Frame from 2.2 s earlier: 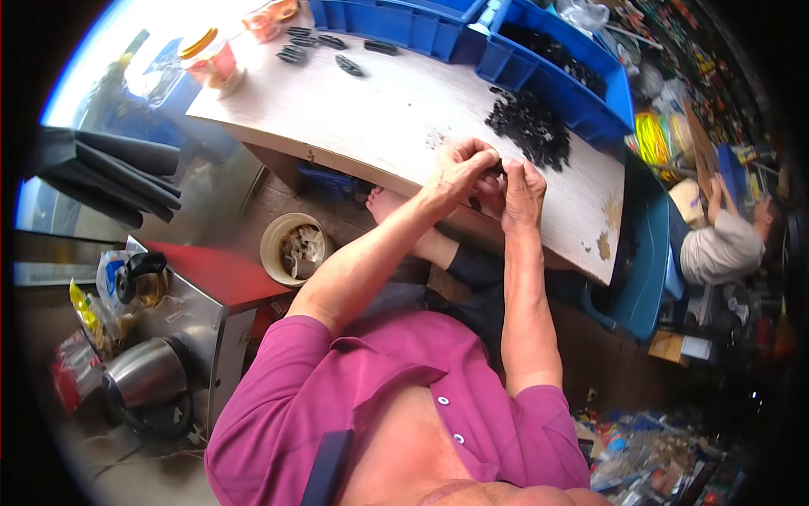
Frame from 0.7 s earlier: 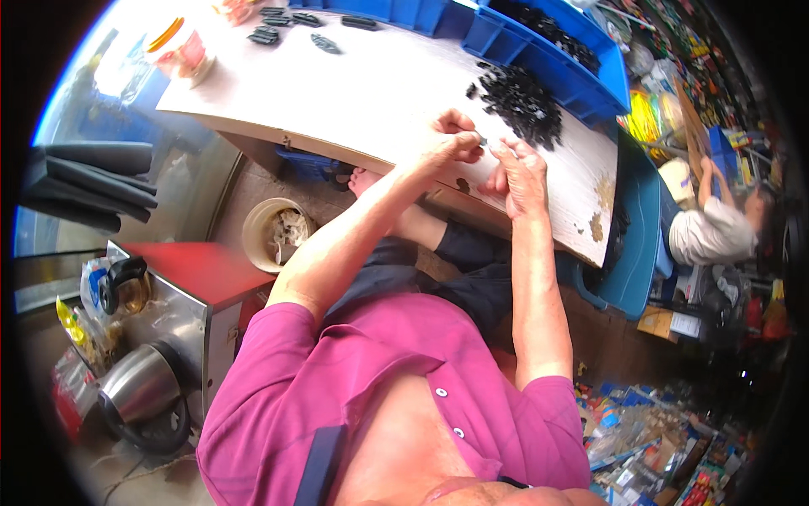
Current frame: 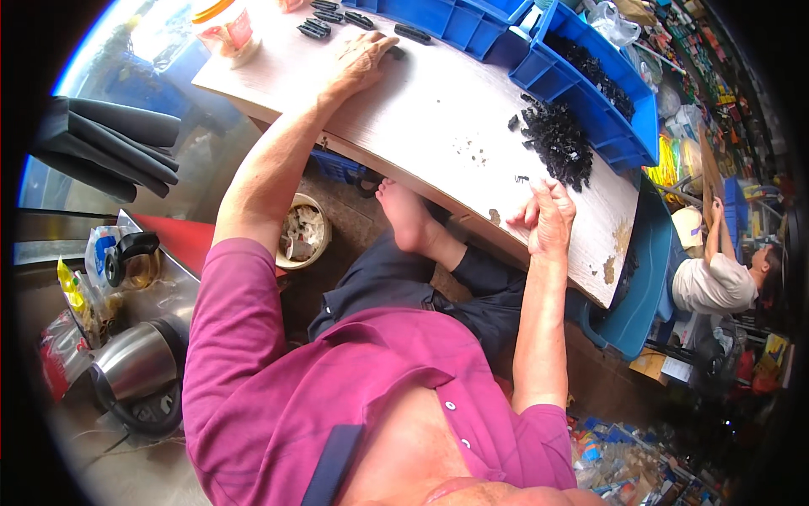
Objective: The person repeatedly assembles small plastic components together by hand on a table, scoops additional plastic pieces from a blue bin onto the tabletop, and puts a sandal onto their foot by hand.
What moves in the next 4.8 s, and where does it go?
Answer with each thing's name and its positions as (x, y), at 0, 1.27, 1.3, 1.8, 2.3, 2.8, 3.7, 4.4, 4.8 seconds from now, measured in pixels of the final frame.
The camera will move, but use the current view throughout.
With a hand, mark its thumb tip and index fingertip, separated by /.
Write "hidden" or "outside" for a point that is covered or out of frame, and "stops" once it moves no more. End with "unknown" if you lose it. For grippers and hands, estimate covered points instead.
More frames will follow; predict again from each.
black oblong plastic shell: (391, 51) (463, 136) (463, 135) (475, 145) (522, 183) (529, 189) (567, 198) hidden hidden
small black plastic clip: (513, 123) (513, 123) (513, 123) (513, 123) (513, 123) (513, 123) (514, 117) (533, 168) (535, 187)
left hand: (384, 55)/(393, 38) (463, 141)/(462, 127) (463, 144)/(463, 128) (460, 138)/(467, 122) (525, 192)/(521, 180) (526, 178)/(522, 175) (514, 119)/(503, 105) (521, 173)/(525, 167) (495, 117)/(490, 100)
right hand: (535, 181)/(535, 183) (541, 183)/(540, 184) (541, 183)/(540, 184) (544, 180)/(539, 181) (542, 184)/(542, 184) (537, 181)/(538, 181) (583, 200)/(567, 222) (555, 184)/(551, 180) (548, 187)/(545, 188)

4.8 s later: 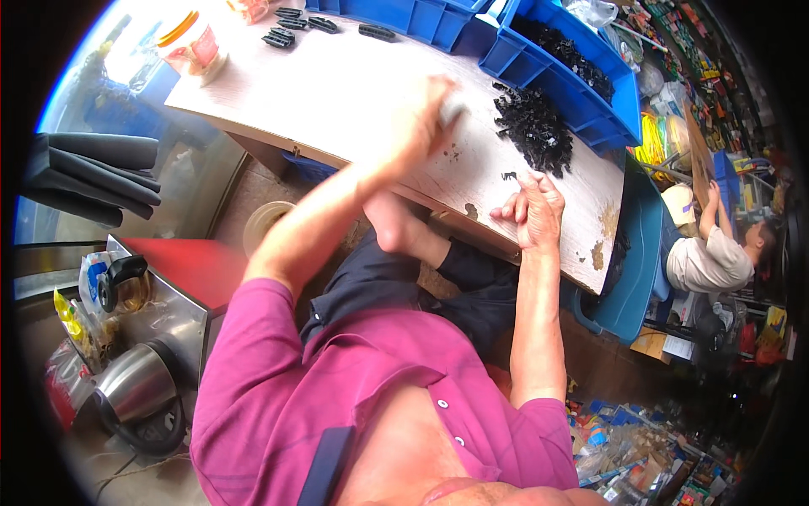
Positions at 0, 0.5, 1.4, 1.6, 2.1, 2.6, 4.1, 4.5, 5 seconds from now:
black oblong plastic shell: (377, 32) (389, 37) (439, 98) (462, 127) (502, 167) (509, 169) hidden hidden hidden
black oblong plastic shell: (282, 34) (282, 34) (282, 34) (282, 34) (282, 34) (282, 34) (282, 34) (282, 34) (316, 50)
small black plastic clip: hidden hidden hidden hidden hidden hidden (504, 137) (515, 155) (518, 163)
left hand: (462, 108)/(455, 91) (377, 32)/(370, 34) (430, 105)/(432, 95) (455, 135)/(455, 120) (496, 173)/(500, 159) (504, 161)/(501, 158) (504, 141)/(504, 134) (510, 161)/(513, 155) (278, 47)/(281, 25)
right hand: (523, 175)/(521, 176) (523, 171)/(517, 174) (532, 167)/(524, 174) (535, 167)/(528, 172) (530, 166)/(524, 167) (522, 162)/(520, 163) (583, 196)/(575, 196) (523, 163)/(521, 160) (532, 165)/(528, 170)

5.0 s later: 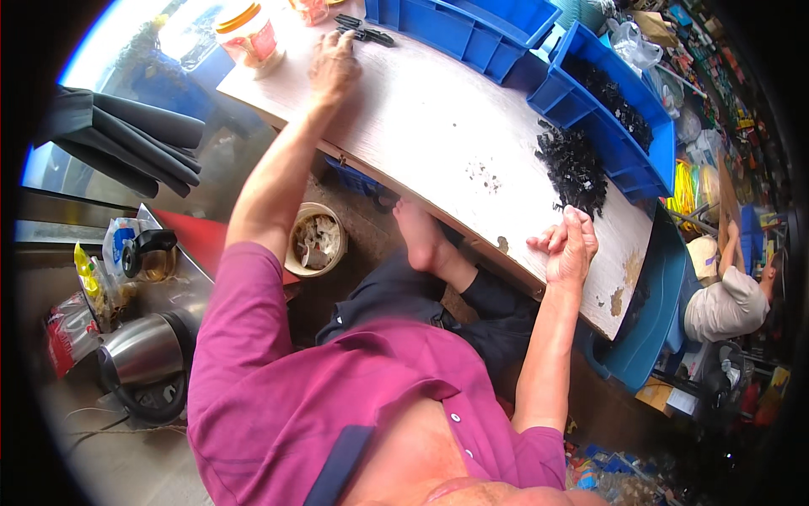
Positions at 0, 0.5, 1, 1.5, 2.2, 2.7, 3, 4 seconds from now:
black oblong plastic shell: (382, 62) (415, 88) (434, 99) (500, 166) (543, 214) (538, 212) (557, 218) hidden
left hand: (346, 52)/(351, 30) (412, 94)/(414, 75) (428, 101)/(423, 91) (495, 175)/(497, 159) (542, 203)/(539, 204) (536, 200)/(535, 201) (540, 163)/(536, 146) (538, 213)/(544, 207)
right hand: (571, 210)/(566, 214) (570, 208)/(566, 215) (571, 211)/(566, 216) (571, 208)/(567, 205) (553, 206)/(554, 207) (547, 203)/(538, 215) (575, 220)/(563, 236) (557, 211)/(556, 212)

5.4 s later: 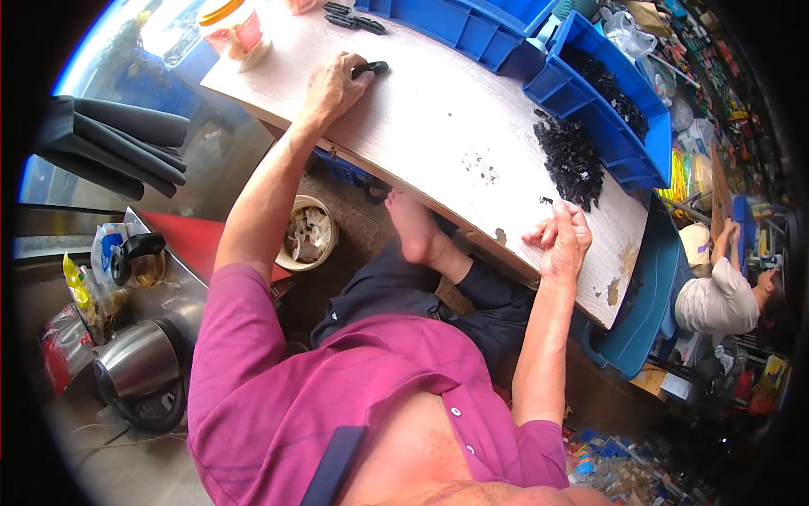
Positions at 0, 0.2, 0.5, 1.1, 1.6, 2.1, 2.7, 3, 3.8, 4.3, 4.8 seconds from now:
black oblong plastic shell: (369, 68) (377, 70) (465, 133) (528, 193) (535, 198) (562, 210) hidden hidden hidden hidden hidden
black oblong plastic shell: (369, 24) (369, 24) (369, 24) (369, 24) (369, 24) (369, 24) (369, 24) (369, 24) (369, 24) (404, 44) (444, 83)
black oblong plastic shell: (336, 9) (336, 9) (336, 9) (336, 9) (336, 9) (336, 9) (336, 9) (336, 9) (336, 9) (363, 17) (401, 46)
small black plastic clip: hidden hidden hidden hidden hidden hidden (531, 132) (550, 195) (537, 192) stops
left hand: (371, 72)/(364, 62) (378, 76)/(372, 65) (467, 140)/(462, 123) (537, 205)/(537, 191) (527, 186)/(529, 188) (535, 145)/(544, 132) (531, 139)/(533, 132) (553, 187)/(553, 191) (472, 96)/(466, 71) (392, 46)/(392, 33) (437, 84)/(430, 72)
right hand: (559, 202)/(555, 205) (559, 202)/(555, 206) (566, 199)/(560, 201) (548, 195)/(548, 197) (539, 191)/(531, 204) (575, 214)/(561, 216) (610, 230)/(603, 235) (563, 194)/(558, 191) (549, 190)/(544, 192) stops

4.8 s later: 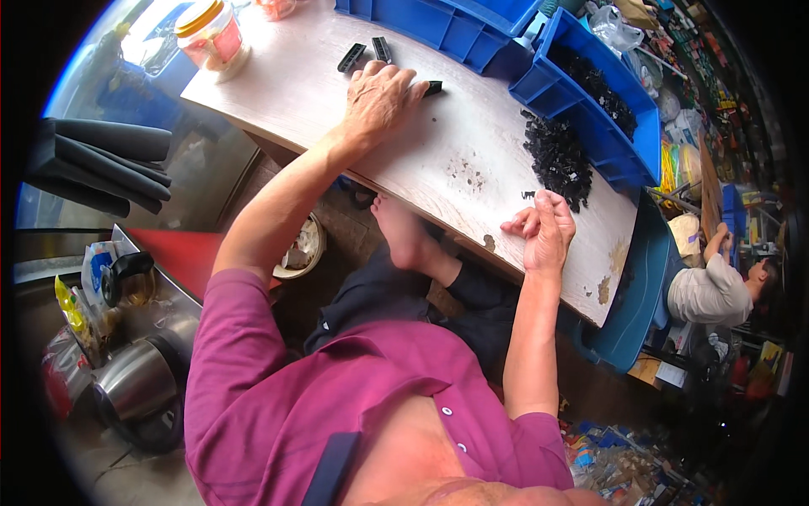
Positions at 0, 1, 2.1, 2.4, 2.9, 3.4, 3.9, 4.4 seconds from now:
black oblong plastic shell: (427, 87) (438, 120) (439, 114) (479, 167) (511, 197) (516, 196) (521, 200) (625, 263)
left hand: (420, 88)/(413, 77) (487, 174)/(484, 161) (436, 121)/(426, 98) (476, 169)/(475, 154) (514, 207)/(515, 192) (513, 185)/(509, 187) (520, 173)/(516, 168) (519, 114)/(519, 106)
right hand: (540, 195)/(536, 197) (533, 194)/(529, 192) (525, 200)/(524, 197) (537, 197)/(535, 196) (529, 199)/(530, 194) (528, 193)/(524, 196) (537, 198)/(531, 209) (642, 271)/(627, 267)

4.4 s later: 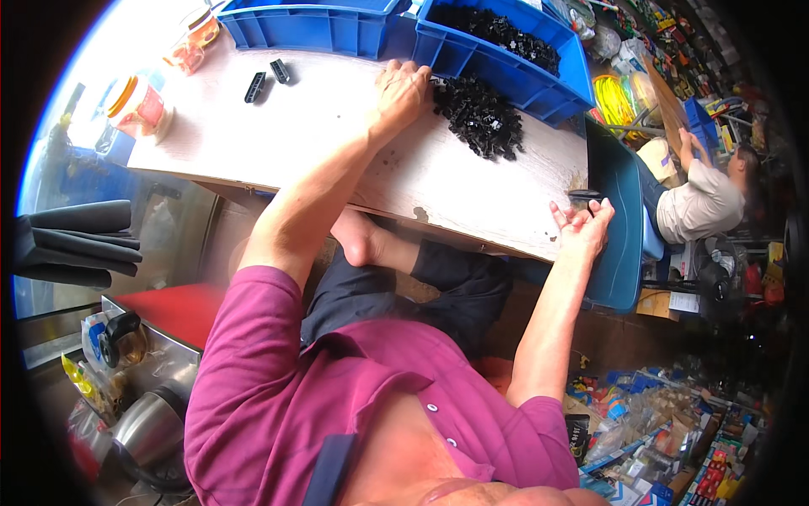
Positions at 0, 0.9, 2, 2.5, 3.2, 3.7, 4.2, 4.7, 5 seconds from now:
black oblong plastic shell: (281, 71) (281, 71) (309, 83) (381, 131) (463, 165) (457, 169) (508, 163) hidden hidden
small black plastic clip: hidden (456, 166) (464, 163) (471, 154) (466, 159) hidden hidden hidden hidden
small black plastic clip: hidden hidden hidden hidden hidden hidden hidden (436, 122) (446, 142)
left hand: (427, 84)/(426, 76) (449, 176)/(450, 164) (310, 90)/(300, 82) (387, 138)/(381, 123) (462, 164)/(461, 159) (453, 158)/(454, 159) (436, 115)/(436, 104) (430, 118)/(430, 118) (440, 142)/(439, 143)
right hand: (606, 199)/(591, 201) (469, 162)/(468, 164) (479, 158)/(475, 166) (487, 153)/(481, 154) (474, 157)/(475, 156) (468, 155)/(462, 167) (529, 165)/(524, 201) (565, 175)/(554, 179) (476, 153)/(472, 151)

